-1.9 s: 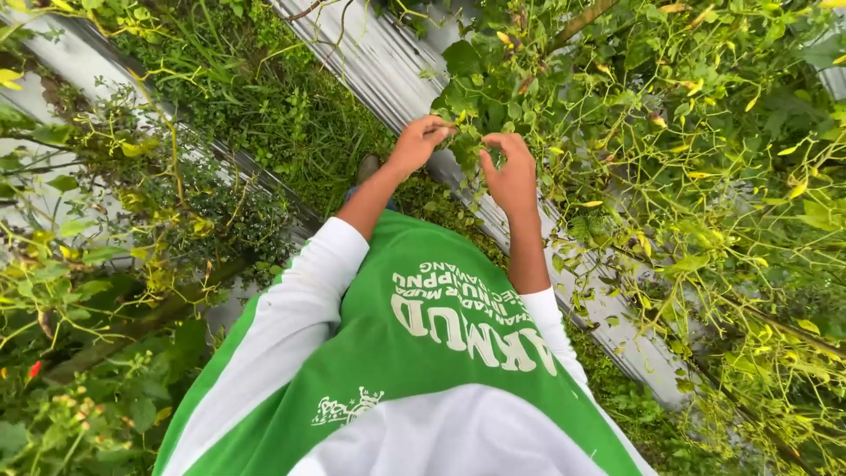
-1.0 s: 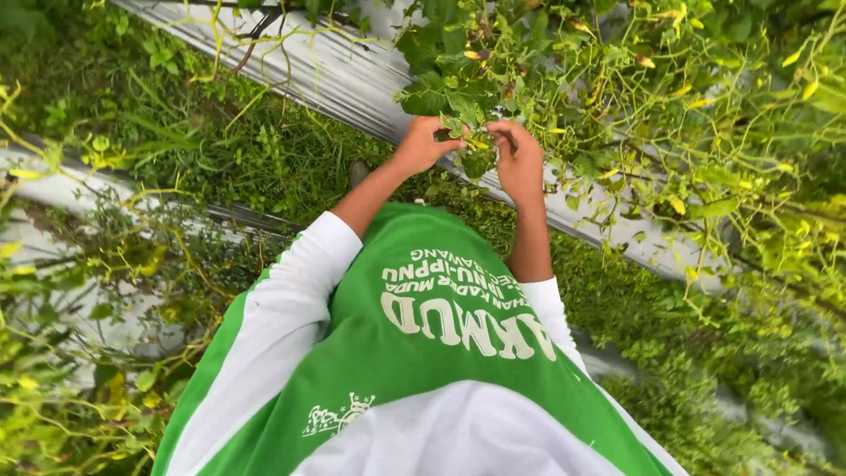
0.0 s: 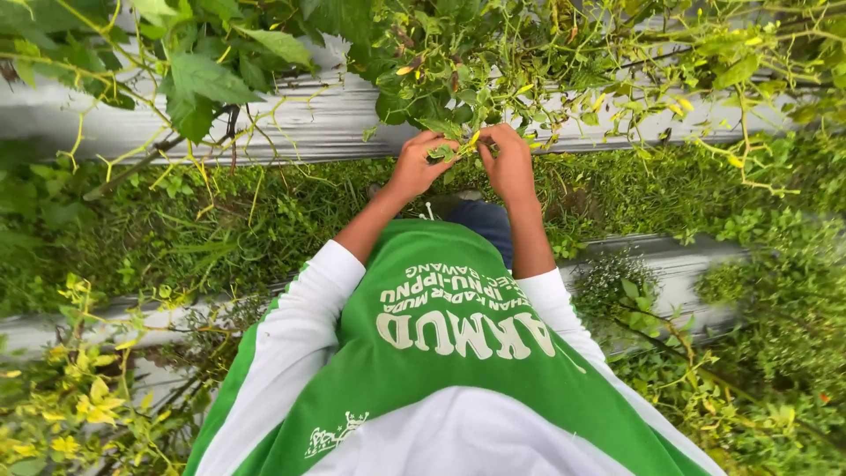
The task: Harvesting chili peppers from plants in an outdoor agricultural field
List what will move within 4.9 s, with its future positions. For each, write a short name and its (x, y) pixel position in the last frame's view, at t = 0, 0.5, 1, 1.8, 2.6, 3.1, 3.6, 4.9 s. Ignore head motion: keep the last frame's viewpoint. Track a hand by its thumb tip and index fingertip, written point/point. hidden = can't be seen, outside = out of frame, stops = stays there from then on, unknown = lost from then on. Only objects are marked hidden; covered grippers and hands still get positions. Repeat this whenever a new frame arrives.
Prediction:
yellow chili pepper on a leafy sprig: (472, 140) (470, 149) (462, 141) (464, 132) (475, 151) (470, 146) (424, 137) (424, 137)
left hand: (457, 155)/(460, 144) (444, 164)/(457, 147) (434, 159)/(448, 139) (438, 147)/(439, 137) (450, 164)/(460, 150) (436, 162)/(447, 150) (393, 133)/(397, 109) (408, 111)/(408, 90)
right hand: (482, 143)/(476, 134) (460, 144)/(457, 140) (459, 138)/(456, 136) (461, 132)/(460, 136) (474, 116)/(481, 110) (481, 126)/(482, 118) (485, 115)/(481, 108) (450, 74)/(442, 61)

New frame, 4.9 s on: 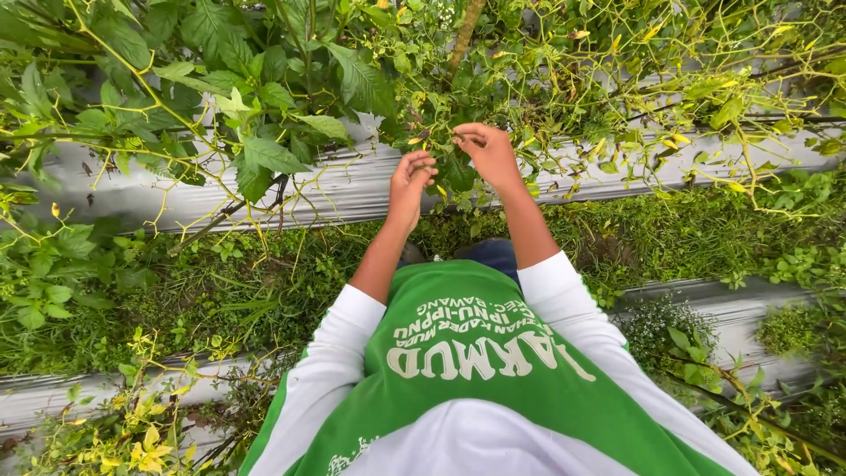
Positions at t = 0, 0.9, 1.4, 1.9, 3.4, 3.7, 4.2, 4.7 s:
chili sprig with withered brown pods: (423, 140) (424, 158) (426, 155) (429, 125) (420, 137) (428, 149) (431, 154) (427, 156)
left hand: (428, 171)/(427, 154) (433, 162)/(433, 156) (437, 161)/(429, 152) (434, 147)/(429, 142) (426, 146)/(424, 140) (429, 152)/(425, 151) (431, 157)/(425, 155) (425, 153)/(423, 151)
right hand: (461, 139)/(454, 129) (453, 157)/(444, 152) (454, 151)/(443, 150) (456, 141)/(457, 125) (457, 138)/(452, 130) (448, 144)/(444, 122) (449, 152)/(440, 138) (442, 161)/(441, 124)

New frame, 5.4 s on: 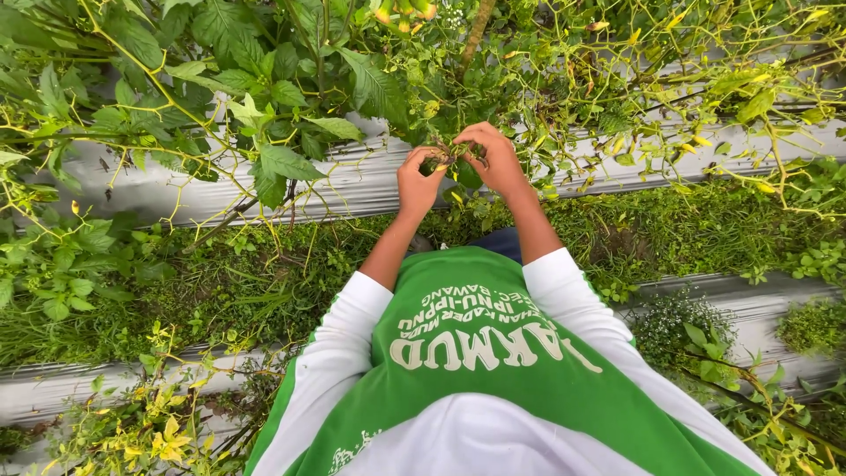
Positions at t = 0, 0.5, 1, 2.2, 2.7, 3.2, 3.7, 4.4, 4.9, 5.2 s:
right hand: (465, 151)/(456, 141) (470, 163)/(470, 133) (480, 157)/(478, 149) (479, 167)/(477, 160) (479, 171)/(475, 164) (475, 168)/(473, 155) (469, 161)/(469, 155) (471, 164)/(470, 154) stops

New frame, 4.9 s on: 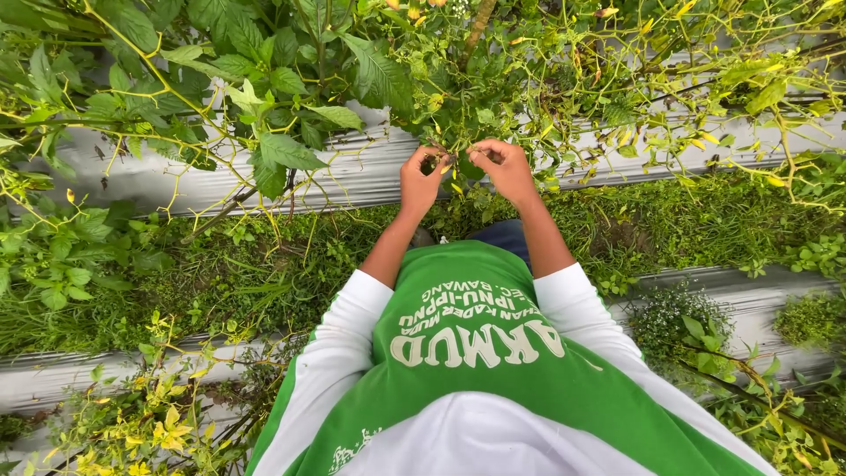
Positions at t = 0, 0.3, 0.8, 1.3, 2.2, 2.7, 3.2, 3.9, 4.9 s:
chili sprig with withered brown pods: (446, 159) (447, 161) (452, 163) (456, 162) (471, 170) (466, 168) (463, 167) (468, 175) (467, 178)
left hand: (444, 155)/(444, 151) (446, 158)/(445, 155) (456, 167)/(453, 164) (455, 174)/(454, 163) (468, 189)/(467, 181) (465, 180)/(463, 174) (464, 181)/(463, 173) (465, 184)/(463, 177) (467, 188)/(466, 180)
right hand: (473, 155)/(470, 149) (479, 158)/(476, 150) (480, 162)/(468, 152) (473, 164)/(466, 158) (478, 154)/(481, 157) (481, 166)/(476, 153) (478, 162)/(480, 154) (477, 155)/(480, 169) (487, 154)/(484, 148)

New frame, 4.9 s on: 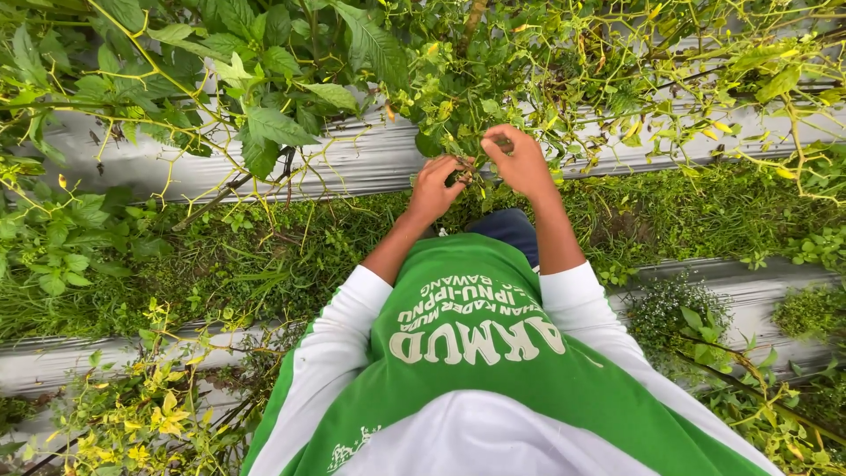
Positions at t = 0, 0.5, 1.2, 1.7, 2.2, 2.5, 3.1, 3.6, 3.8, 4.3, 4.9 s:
chili sprig with withered brown pods: (467, 167) (475, 170) (479, 169) (465, 163) (454, 153) (455, 151) (452, 148) (450, 156) (448, 155) (454, 156) (456, 156)
left hand: (466, 177)/(465, 169) (470, 182)/(470, 175) (473, 185)/(473, 174) (465, 172)/(467, 156) (455, 155)/(458, 153) (458, 152)/(460, 152) (463, 151)/(455, 153) (461, 152)/(453, 156) (462, 154)/(452, 158) (469, 159)/(464, 150) (467, 158)/(463, 149)
right hand: (486, 143)/(483, 136) (476, 140)/(467, 141) (491, 126)/(479, 129) (499, 125)/(486, 129) (487, 156)/(489, 160) (476, 159)/(474, 156) (477, 156)/(471, 151) (475, 156)/(473, 151) (474, 157)/(473, 152) (469, 160)/(472, 149) (478, 153)/(474, 147)

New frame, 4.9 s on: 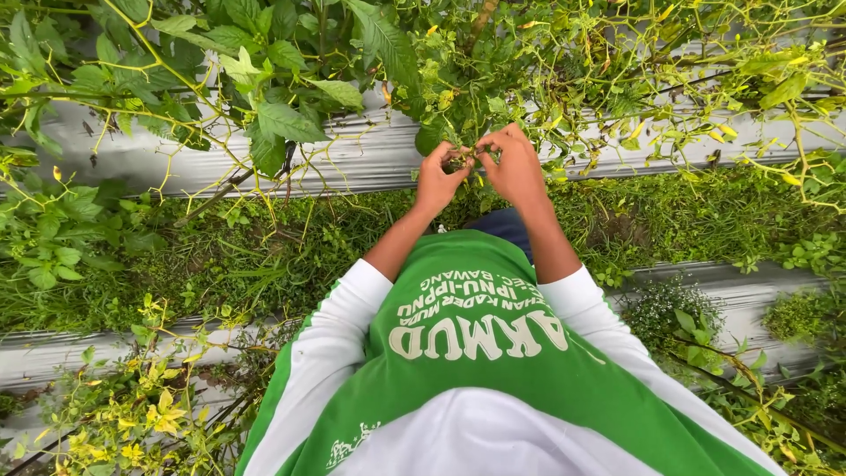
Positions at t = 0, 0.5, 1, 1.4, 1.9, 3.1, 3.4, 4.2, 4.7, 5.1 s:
yellow chili pepper on a leafy sprig: hidden hidden hidden hidden hidden (456, 175) (456, 175) (477, 162) (467, 163) (467, 165)
left hand: (473, 158)/(468, 149) (479, 165)/(472, 148) (470, 166)/(476, 149) (468, 159)/(478, 153) (475, 161)/(473, 162) (438, 147)/(440, 138) (427, 141)/(431, 134) (467, 165)/(472, 159) (469, 170)/(483, 167) (467, 176)/(484, 165)
right hand: (484, 153)/(481, 147) (491, 155)/(486, 147) (484, 155)/(484, 152) (492, 156)/(489, 153) (486, 163)/(476, 148) (513, 148)/(511, 143) (494, 186)/(481, 168) (504, 171)/(494, 165) stops

